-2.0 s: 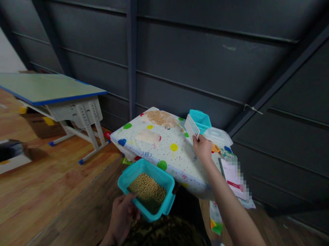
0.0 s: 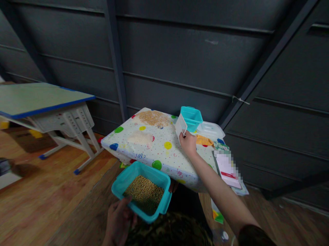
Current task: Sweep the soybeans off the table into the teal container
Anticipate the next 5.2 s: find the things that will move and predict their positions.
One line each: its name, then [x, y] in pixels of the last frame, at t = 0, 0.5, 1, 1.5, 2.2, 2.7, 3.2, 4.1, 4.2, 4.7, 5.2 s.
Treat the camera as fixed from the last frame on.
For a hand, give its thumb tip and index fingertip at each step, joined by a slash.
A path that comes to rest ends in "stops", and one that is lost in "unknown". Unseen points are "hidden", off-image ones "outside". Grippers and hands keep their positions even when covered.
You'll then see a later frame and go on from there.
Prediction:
white slotted plastic scraper: [180, 127] [180, 126] [180, 124] [179, 123] [177, 123] [176, 126] [177, 127] [179, 126] [179, 127] [178, 128] [173, 127]

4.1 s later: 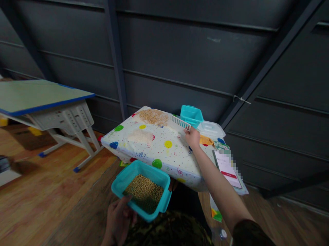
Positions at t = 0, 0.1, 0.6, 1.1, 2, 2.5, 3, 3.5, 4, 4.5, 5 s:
white slotted plastic scraper: [179, 125] [179, 126] [178, 127] [174, 126] [167, 126] [168, 127] [172, 132] [151, 128] [158, 128] [149, 135] [143, 127]
right hand: [186, 130]/[186, 130] [187, 131]/[186, 130] [186, 130]/[186, 132] [182, 130]/[182, 131] [175, 129]/[175, 129] [177, 133]/[179, 136] [178, 139]/[177, 142] [156, 136]/[153, 137] [166, 131]/[167, 132] [157, 137]/[159, 135] [151, 127]/[152, 125]

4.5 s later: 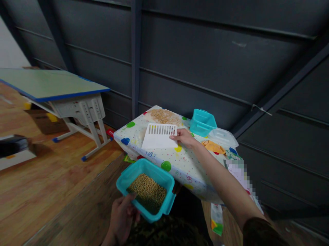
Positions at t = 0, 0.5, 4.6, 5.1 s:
teal container with soybeans: [146, 189] hidden [220, 121] [226, 128]
white slotted plastic scraper: [160, 136] [154, 127] hidden hidden
right hand: [168, 138]/[170, 137] [162, 128]/[163, 125] unknown

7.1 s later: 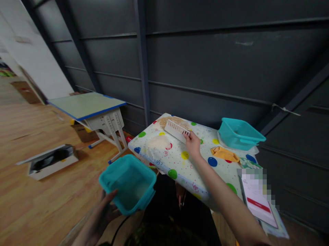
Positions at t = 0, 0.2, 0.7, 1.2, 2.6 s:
teal container with white rice: hidden [140, 187] [146, 186] [142, 182] [148, 183]
white slotted plastic scraper: [177, 131] [170, 133] [165, 136] [168, 132] [183, 139]
right hand: [184, 134]/[184, 135] [178, 136]/[176, 137] [174, 138]/[171, 139] [175, 137]/[174, 140] [193, 138]/[194, 133]

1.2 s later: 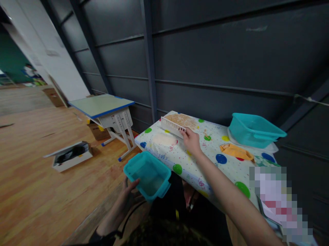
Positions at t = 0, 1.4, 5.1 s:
teal container with white rice: [148, 176] [153, 177] [156, 174]
white slotted plastic scraper: [173, 127] [189, 135] [178, 151]
left hand: [142, 178]/[133, 171] [147, 178]/[138, 173] [148, 173]/[144, 168]
right hand: [180, 132]/[179, 135] [200, 133]/[201, 128] [188, 148]/[192, 142]

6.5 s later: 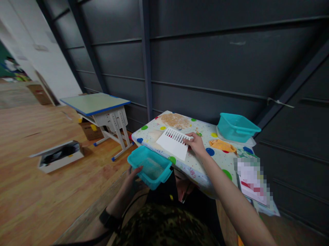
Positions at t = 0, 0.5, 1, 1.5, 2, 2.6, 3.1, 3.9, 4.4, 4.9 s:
white slotted plastic scraper: [174, 143] [177, 140] [172, 143] [172, 142] [170, 139] [165, 142] [166, 141] [179, 132] [172, 139] [175, 143]
left hand: [143, 166]/[137, 162] [142, 165]/[136, 162] [141, 164]/[136, 161] [141, 164]/[136, 161] [136, 162]/[132, 160] [137, 162]/[132, 160] [138, 162]/[132, 160] stops
right hand: [182, 140]/[185, 137] [185, 138]/[188, 135] [179, 141]/[183, 138] [180, 139]/[183, 137] [177, 136]/[181, 134] [172, 137]/[177, 135] [173, 138]/[177, 136] [186, 130]/[189, 129] [180, 136]/[183, 134] [183, 140]/[187, 139]

